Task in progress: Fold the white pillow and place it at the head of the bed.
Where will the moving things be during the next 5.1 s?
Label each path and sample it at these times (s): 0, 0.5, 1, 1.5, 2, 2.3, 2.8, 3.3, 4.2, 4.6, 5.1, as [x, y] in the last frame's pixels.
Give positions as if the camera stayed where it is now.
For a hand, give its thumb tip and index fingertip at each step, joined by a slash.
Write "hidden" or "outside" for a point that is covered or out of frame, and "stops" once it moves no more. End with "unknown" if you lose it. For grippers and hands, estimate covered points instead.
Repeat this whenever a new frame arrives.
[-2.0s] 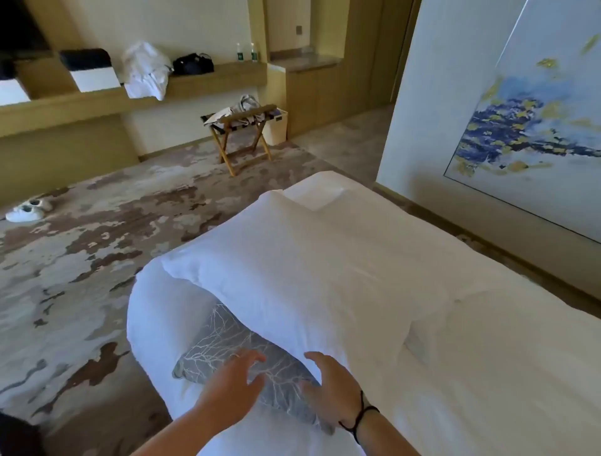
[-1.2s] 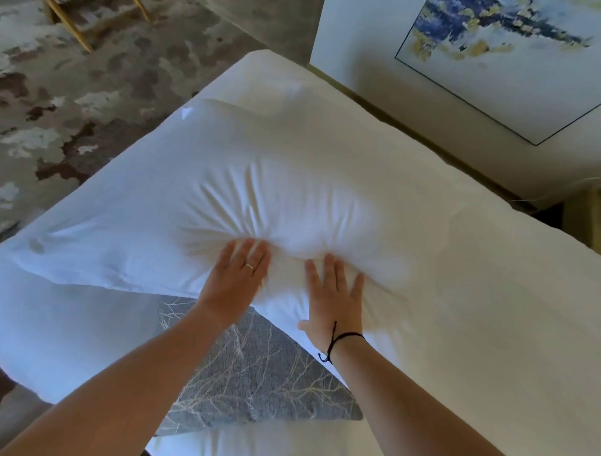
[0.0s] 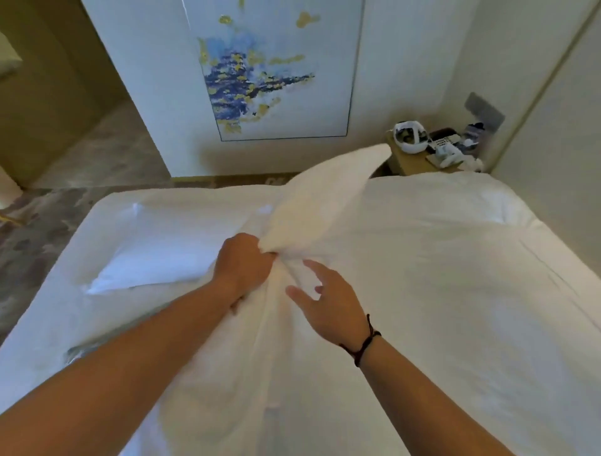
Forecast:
large white pillow: [254, 310] [420, 342] [442, 346] [438, 341] [438, 342] [430, 347] [483, 330] outside [517, 267] stops
left hand: [276, 250]/[263, 264] [446, 300]/[433, 302] [485, 328]/[446, 314] [461, 345]/[477, 304] [501, 313]/[523, 274] [488, 316]/[493, 284] [574, 253]/[568, 253] outside [575, 300]/[572, 307] [380, 359]/[391, 374] outside
right hand: [286, 287]/[301, 260] [503, 388]/[495, 334] [507, 415]/[524, 369] [514, 390]/[557, 345] [580, 338]/[567, 327] [562, 342]/[557, 339] outside outside outside [446, 344]/[443, 347] [320, 428]/[321, 416]

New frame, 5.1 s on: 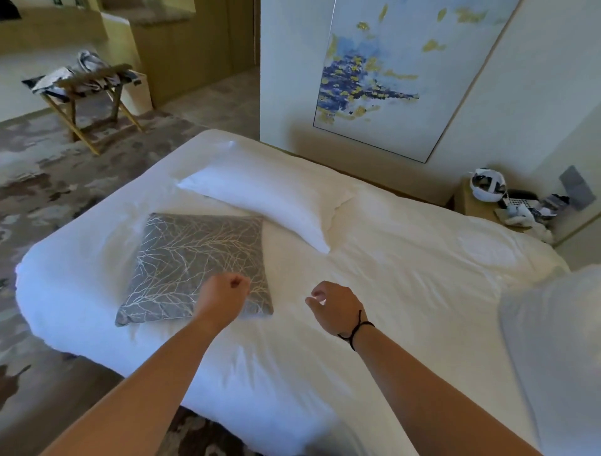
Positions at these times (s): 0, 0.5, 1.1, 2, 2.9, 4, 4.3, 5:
smaller white pillow: [272, 191] [272, 191] [272, 191] [255, 186] [310, 271] [395, 325] [438, 329] [519, 376]
left hand: [246, 282]/[248, 297] [234, 241]/[234, 253] [247, 228]/[240, 219] [250, 240]/[243, 229] [319, 271]/[333, 248] [440, 281]/[428, 277] [517, 292]/[508, 294] outside/[583, 329]
right hand: [308, 296]/[310, 295] [292, 259]/[297, 254] [293, 236]/[298, 219] [306, 223]/[299, 216] [373, 310]/[368, 303] [528, 294]/[539, 280] [526, 310]/[544, 312] outside

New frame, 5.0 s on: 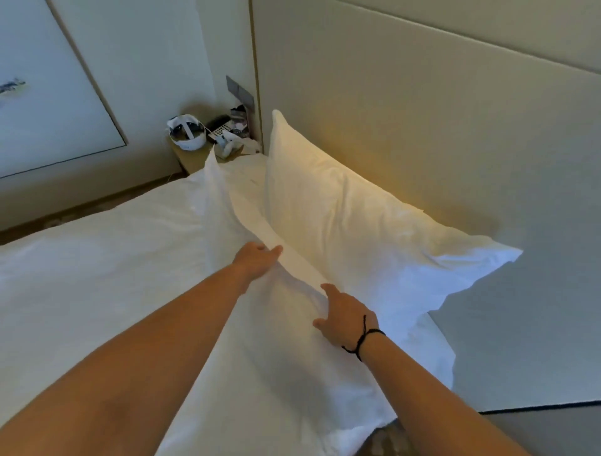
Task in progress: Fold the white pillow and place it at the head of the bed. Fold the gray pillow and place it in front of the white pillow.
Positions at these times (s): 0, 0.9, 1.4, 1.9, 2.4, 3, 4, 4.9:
smaller white pillow: [277, 315] [299, 300] [311, 293] stops
gray branch-patterned pillow: outside outside outside outside outside outside [130, 444] [230, 291]
left hand: [279, 246]/[267, 252] [294, 316]/[275, 294] outside/[118, 451] outside outside outside [92, 406]/[95, 408] [268, 286]/[247, 265]
right hand: [314, 318]/[323, 284] [360, 293]/[364, 301] [206, 388]/[200, 370] outside outside outside outside/[167, 409] [282, 302]/[284, 280]

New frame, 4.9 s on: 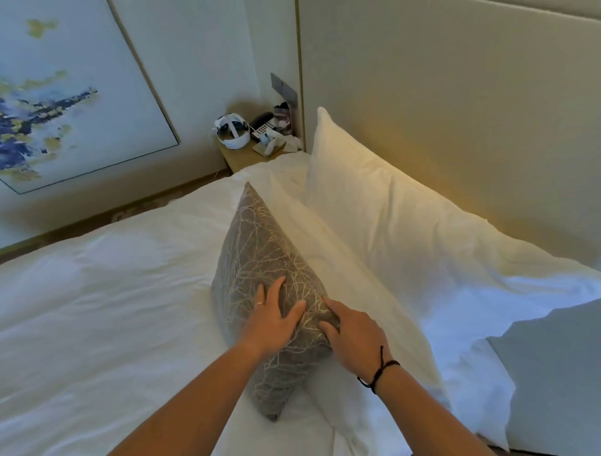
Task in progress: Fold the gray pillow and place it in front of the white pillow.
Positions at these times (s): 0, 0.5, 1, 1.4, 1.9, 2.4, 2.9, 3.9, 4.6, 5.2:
large white pillow: [418, 244] [418, 244] [418, 244] [418, 244] [433, 225] [418, 220] [392, 207] [405, 192] [446, 197] [429, 200]
gray branch-patterned pillow: [268, 296] [273, 294] [283, 285] stops
left hand: [305, 301]/[284, 276] [313, 296]/[306, 275] [366, 279]/[369, 272] [364, 239]/[365, 235] [422, 208]/[409, 196] [390, 197]/[403, 174] [363, 178]/[382, 169] [387, 166]/[399, 165] [455, 169]/[448, 171] [420, 164]/[417, 159]
right hand: [319, 319]/[322, 294] [321, 324]/[323, 300] [426, 315]/[427, 298] [477, 243]/[485, 236] [508, 250]/[520, 258] [455, 210]/[467, 211] [409, 211]/[427, 219] [430, 182]/[436, 189] [559, 211]/[588, 226] [540, 253]/[535, 246]

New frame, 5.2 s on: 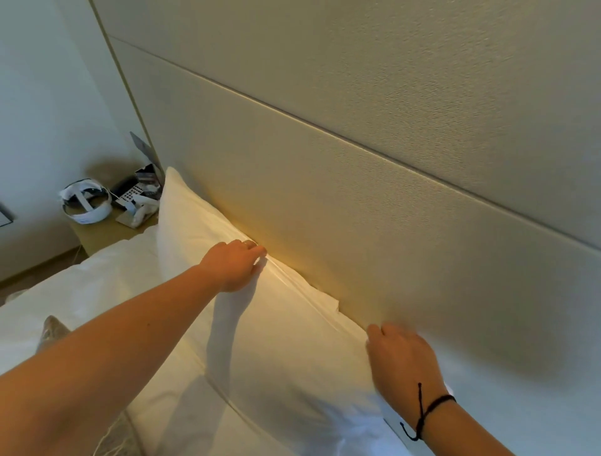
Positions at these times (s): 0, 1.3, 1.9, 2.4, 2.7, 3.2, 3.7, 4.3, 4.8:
large white pillow: [263, 324] [244, 304] [264, 319] stops
smaller white pillow: [178, 404] [178, 404] [187, 414] [166, 408] [175, 404] [189, 435] [190, 423] [175, 407] [158, 377]
left hand: [263, 262]/[263, 253] [203, 244]/[196, 229] [158, 375]/[170, 361] [129, 347]/[127, 348] [142, 340]/[144, 338] [178, 360]/[172, 362] [160, 347]/[167, 349] [157, 334]/[155, 336] [131, 277]/[133, 271]
right hand: [385, 364]/[377, 360] [298, 277]/[288, 282] [195, 442]/[222, 414] [176, 422]/[187, 431] [187, 405]/[204, 409] outside outside [178, 366]/[173, 360] [188, 349]/[174, 351]

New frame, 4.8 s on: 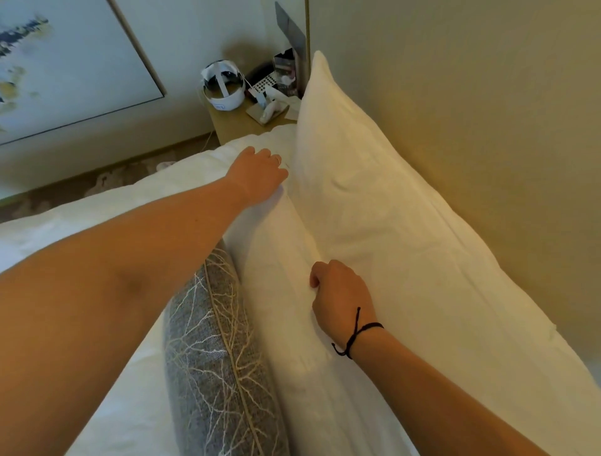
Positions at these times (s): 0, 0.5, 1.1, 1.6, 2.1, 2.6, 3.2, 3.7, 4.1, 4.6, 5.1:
smaller white pillow: [291, 301] [295, 299] [292, 317] [292, 317] [292, 317] [292, 317] [347, 362] [349, 364] [357, 385] [336, 360] [339, 379]
gray branch-patterned pillow: [221, 362] [221, 362] [222, 374] [230, 372] [272, 336] [252, 350] [247, 356] [249, 367] [243, 364] stops
left hand: [277, 181]/[278, 174] [284, 209]/[277, 182] [194, 314]/[184, 285] [183, 374]/[170, 347] [239, 333]/[235, 313] [258, 364]/[218, 320] [288, 378]/[249, 327] [310, 384]/[279, 335] [314, 351]/[287, 303] [349, 292]/[345, 286] [382, 361]/[371, 340]
right hand: [332, 289]/[316, 283] [327, 292]/[316, 292] [182, 433]/[193, 355] [213, 429]/[205, 354] [273, 375]/[257, 329] [274, 401]/[290, 339] outside outside outside outside outside

